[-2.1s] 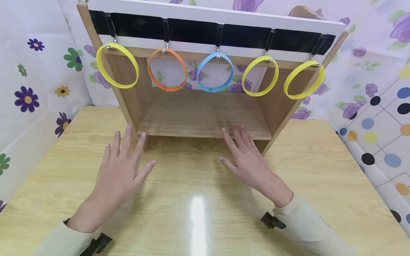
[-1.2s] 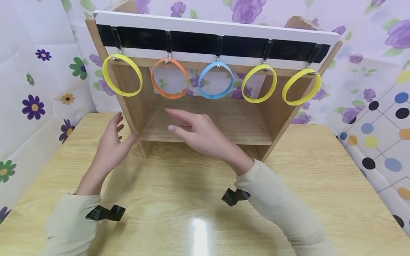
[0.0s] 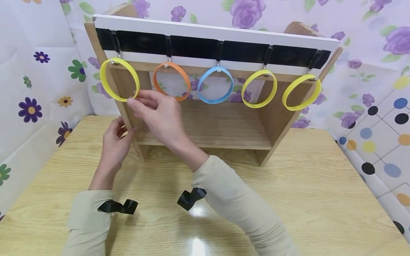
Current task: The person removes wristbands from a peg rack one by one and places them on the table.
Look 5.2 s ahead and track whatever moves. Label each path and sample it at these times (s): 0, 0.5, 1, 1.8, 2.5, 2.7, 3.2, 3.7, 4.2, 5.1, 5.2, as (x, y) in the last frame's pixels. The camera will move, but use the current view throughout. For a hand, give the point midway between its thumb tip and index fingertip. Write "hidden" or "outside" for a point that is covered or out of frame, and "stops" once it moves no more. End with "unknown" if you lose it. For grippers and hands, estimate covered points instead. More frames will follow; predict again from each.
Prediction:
yellow wristband: (120, 80) (115, 76) (104, 66) (117, 91) (174, 134) (185, 143) (208, 150) (221, 164) (223, 177) stops
right hand: (131, 99) (127, 93) (120, 82) (141, 105) (187, 140) (196, 146) (216, 153) (228, 166) (231, 175) (234, 173) (234, 173)

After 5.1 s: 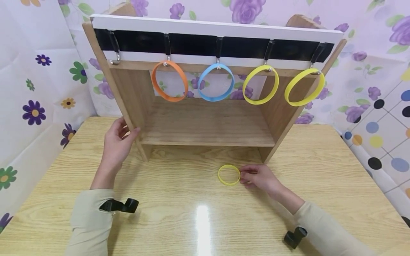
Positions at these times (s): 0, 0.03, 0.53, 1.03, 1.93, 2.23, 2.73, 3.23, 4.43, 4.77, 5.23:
orange wristband: (170, 81) (170, 81) (170, 81) (170, 81) (170, 81) (170, 81) (171, 82) (169, 82) (172, 118) (188, 130) (204, 145)
right hand: (237, 171) (237, 171) (239, 164) (233, 153) (198, 117) (189, 106) (179, 98) (177, 97) (185, 118) (199, 129) (214, 139)

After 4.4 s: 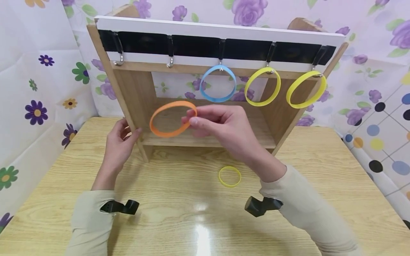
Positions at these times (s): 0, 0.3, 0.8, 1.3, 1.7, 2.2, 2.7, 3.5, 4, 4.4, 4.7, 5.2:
orange wristband: (174, 119) (190, 131) (205, 146) (220, 153) (231, 159) (248, 168) (254, 172) (253, 176) stops
right hand: (187, 119) (201, 130) (216, 140) (228, 148) (237, 155) (254, 165) (261, 168) (258, 172) (258, 173) (260, 170) (260, 162) (259, 143)

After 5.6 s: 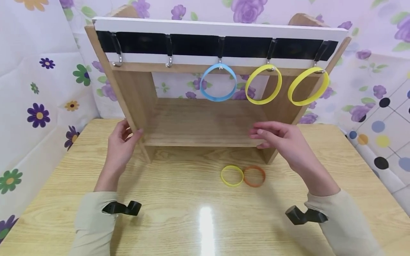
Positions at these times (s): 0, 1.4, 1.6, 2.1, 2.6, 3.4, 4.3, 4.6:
blue wristband: (218, 82) (220, 82) (219, 82) (212, 77) (207, 87) (215, 115) (235, 148) (245, 155)
right hand: (250, 128) (217, 100) (218, 97) (215, 92) (212, 99) (219, 123) (240, 147) (250, 150)

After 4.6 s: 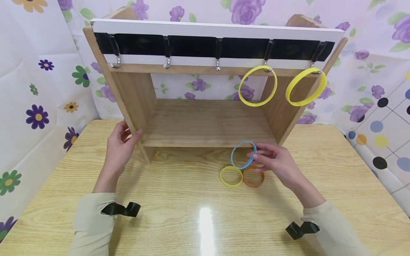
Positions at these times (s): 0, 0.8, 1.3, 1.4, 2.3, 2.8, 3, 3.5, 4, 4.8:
blue wristband: (244, 155) (267, 167) (277, 171) (278, 172) (276, 176) stops
right hand: (249, 150) (271, 160) (279, 164) (279, 165) (279, 168) (279, 165) (278, 161) (273, 149) (264, 121) (256, 104)

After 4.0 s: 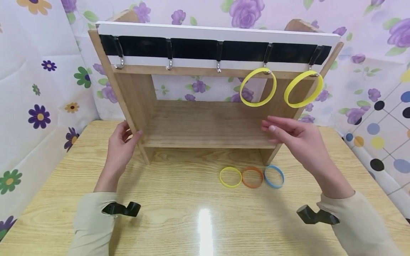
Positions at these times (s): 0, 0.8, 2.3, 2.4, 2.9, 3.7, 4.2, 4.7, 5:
yellow wristband: (258, 87) (262, 88) (239, 127) (237, 133) (232, 160) (231, 194) (233, 201) stops
right hand: (264, 122) (255, 105) (245, 131) (243, 137) (238, 159) (238, 187) (239, 193) stops

